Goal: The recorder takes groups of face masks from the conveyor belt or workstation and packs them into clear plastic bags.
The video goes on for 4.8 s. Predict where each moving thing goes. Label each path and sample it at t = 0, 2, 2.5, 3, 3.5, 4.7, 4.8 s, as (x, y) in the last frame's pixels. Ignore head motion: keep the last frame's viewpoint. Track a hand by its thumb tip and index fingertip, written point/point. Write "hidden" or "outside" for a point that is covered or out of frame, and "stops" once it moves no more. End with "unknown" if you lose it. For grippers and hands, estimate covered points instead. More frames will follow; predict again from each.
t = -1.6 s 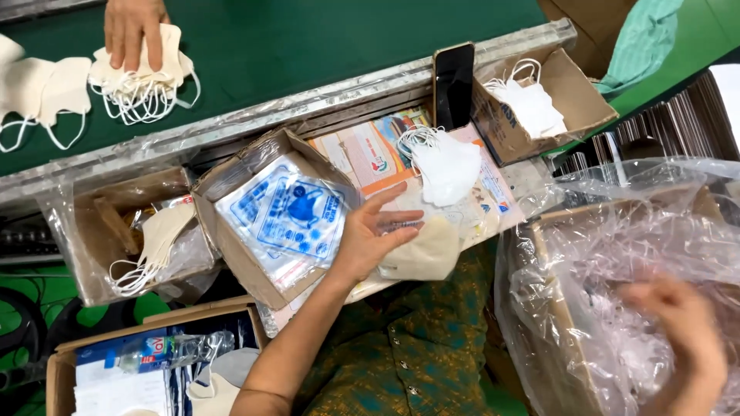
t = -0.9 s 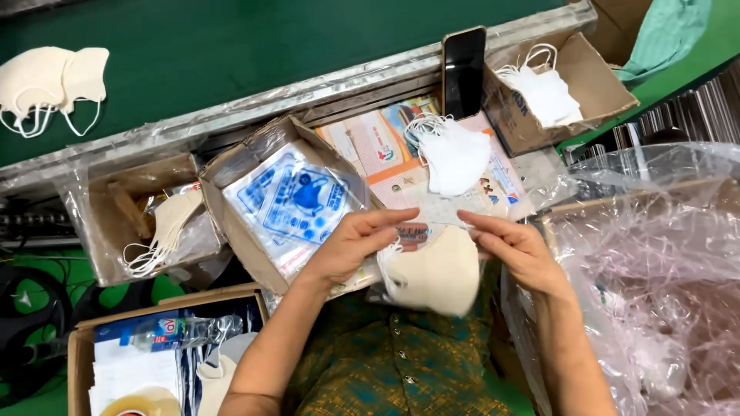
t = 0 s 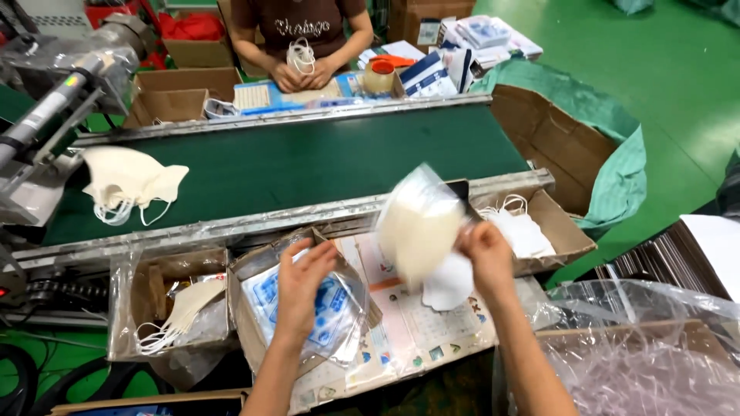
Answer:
clear bag of cream masks: (419, 225) (451, 133) (451, 133) hidden hidden hidden hidden
stack of cream face masks: (129, 179) (129, 179) (129, 179) (204, 161) (365, 263) (382, 320) (375, 340)

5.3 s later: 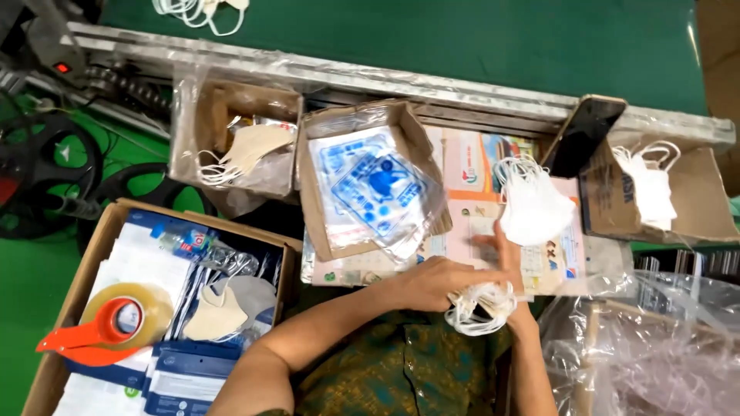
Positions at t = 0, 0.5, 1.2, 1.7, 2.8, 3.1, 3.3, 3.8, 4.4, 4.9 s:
stack of cream face masks: (482, 305) (504, 246) (509, 261) (505, 268) (480, 247) (482, 251) (505, 268) (488, 272) (493, 286) (506, 298)
clear plastic bag with blue print: (384, 194) (375, 189) (398, 190) (403, 192) (399, 188) (393, 190) (465, 221) (472, 276) (476, 283) (497, 284)
left hand: (473, 295)/(502, 269) (401, 197)/(399, 198) (405, 189)/(406, 181) (414, 198)/(415, 190) (433, 216)/(439, 203) (460, 232)/(460, 192) (479, 254)/(496, 213) (481, 284)/(506, 241) (490, 287)/(506, 264) (509, 278)/(535, 238)
right hand: (464, 276)/(497, 221) (484, 263)/(491, 245) (472, 270)/(482, 253) (476, 274)/(484, 256) (463, 263)/(483, 238) (475, 250)/(490, 234) (514, 243)/(543, 223) (500, 284)/(508, 268) (519, 289)/(525, 276) (570, 273)/(579, 260)

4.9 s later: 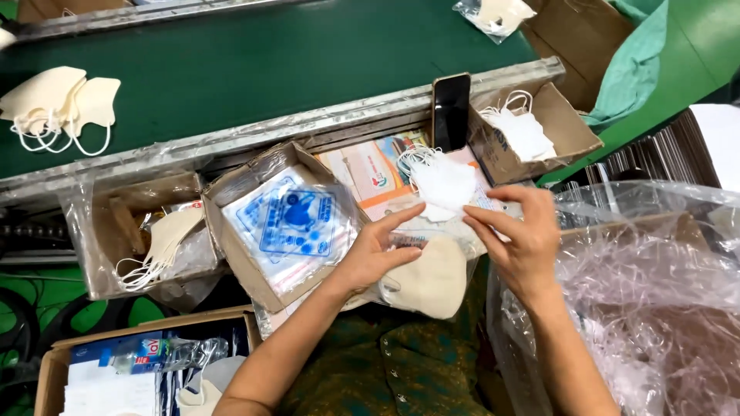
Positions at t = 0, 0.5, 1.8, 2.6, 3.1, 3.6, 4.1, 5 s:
stack of cream face masks: (425, 277) (428, 295) (428, 311) (453, 42) stops
clear plastic bag with blue print: (425, 268) (434, 284) (422, 301) (449, 42) stops
stack of cream face masks: (60, 101) (60, 101) (60, 101) (60, 101) (181, 66) (397, 232) (432, 266) (418, 257)
clear plastic bag with blue print: (301, 222) (301, 222) (301, 222) (301, 222) (301, 222) (301, 222) (301, 222) (287, 238)
left hand: (421, 259)/(429, 216) (432, 275)/(442, 224) (376, 255)/(395, 243) (213, 105)/(156, 54) (207, 95)/(197, 76) (404, 265)/(394, 214) (431, 282)/(412, 219) (321, 226)/(318, 226)
right hand: (457, 233)/(457, 219) (501, 231)/(507, 224) (478, 272)/(464, 259) (437, 127)/(442, 102) (402, 184)/(398, 174) (428, 247)/(423, 200) (434, 273)/(435, 247) (412, 268)/(417, 254)

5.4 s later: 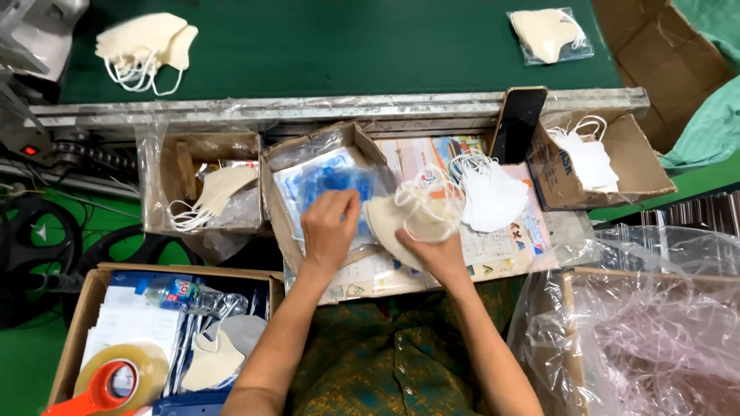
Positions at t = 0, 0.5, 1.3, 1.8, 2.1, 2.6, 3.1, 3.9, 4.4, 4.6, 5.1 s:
stack of cream face masks: (412, 220) (410, 222) (445, 245) (445, 247) (449, 249) (448, 275) (461, 296) (481, 288) (468, 296) (467, 313) (438, 257)
clear plastic bag with blue print: (339, 194) (390, 233) (433, 249) (438, 252) (445, 252) (447, 265) (459, 286) (482, 279) (466, 291) (459, 310) (438, 252)
left hand: (354, 199)/(353, 195) (386, 221)/(368, 173) (436, 251)/(445, 229) (445, 279)/(456, 210) (456, 267)/(464, 239) (442, 253)/(453, 222) (461, 275)/(476, 224) (475, 272)/(489, 232) (440, 247)/(462, 237) (427, 247)/(446, 247) (415, 211)/(413, 191)
right hand: (401, 237)/(411, 213) (409, 221)/(409, 205) (466, 253)/(458, 239) (467, 266)/(476, 260) (459, 263)/(461, 251) (477, 249)/(478, 238) (488, 229)/(495, 223) (584, 317)/(605, 277) (526, 279)/(512, 257) (535, 295)/(520, 284) (485, 237)/(509, 247)

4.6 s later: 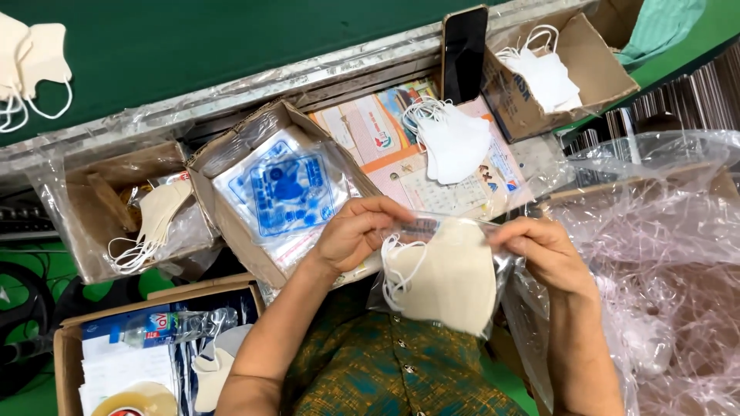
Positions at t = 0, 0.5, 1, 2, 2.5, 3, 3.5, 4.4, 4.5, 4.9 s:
stack of cream face masks: (444, 275) (407, 224) outside hidden hidden hidden hidden hidden hidden hidden
clear plastic bag with blue print: (437, 273) (407, 218) outside hidden hidden hidden hidden hidden hidden hidden
stack of cream face masks: (30, 55) (30, 55) (30, 55) (30, 55) (30, 55) (30, 55) (116, 28) (477, 188) (486, 175) (442, 193)
left hand: (387, 220)/(407, 215) (368, 184)/(362, 163) (269, 135)/(252, 110) (258, 69)/(239, 14) (251, 63)/(240, 17) (248, 55)/outside (157, 57)/(145, 37) (365, 214)/(367, 183) (391, 233)/(381, 189) (428, 270)/(409, 205)
right hand: (508, 240)/(493, 233) (450, 191)/(475, 196) (469, 75)/(463, 65) (404, 189)/(396, 187) (396, 189)/(388, 189) (394, 192)/(386, 193) (394, 189)/(386, 190) (485, 197)/(492, 176) (486, 190)/(491, 178) (435, 219)/(444, 199)

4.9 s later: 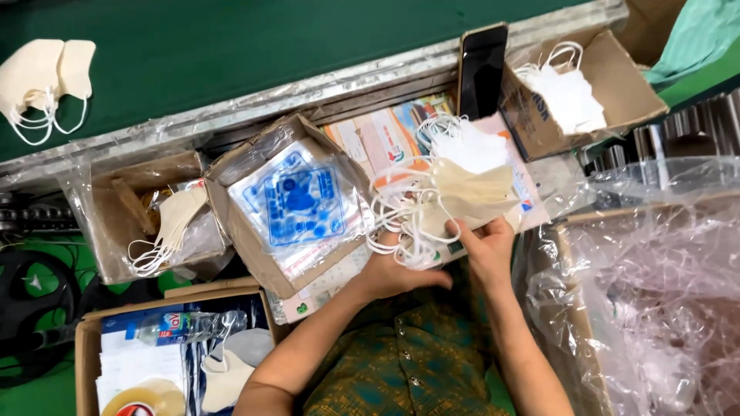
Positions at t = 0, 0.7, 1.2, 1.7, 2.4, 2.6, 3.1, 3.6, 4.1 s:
stack of cream face masks: (457, 201) (451, 239) (442, 246) (435, 222) (370, 210) (367, 210) (419, 246) (435, 287) (434, 294)
clear plastic bag with blue print: (304, 205) (304, 205) (304, 205) (303, 207) (296, 206) (295, 203) (412, 219) (418, 224) (430, 232)
left hand: (441, 276)/(424, 211) (436, 250)/(413, 199) (440, 266)/(440, 210) (340, 178)/(330, 176) (323, 210)/(320, 208) (333, 215)/(328, 211) (402, 223)/(411, 193) (433, 241)/(438, 196) (425, 229)/(430, 200)
right hand: (449, 225)/(459, 206) (442, 252)/(444, 237) (425, 258)/(433, 219) (429, 233)/(439, 208) (377, 220)/(380, 203) (375, 223)/(373, 201) (435, 205)/(424, 192) (435, 228)/(433, 209) (450, 230)/(452, 216)

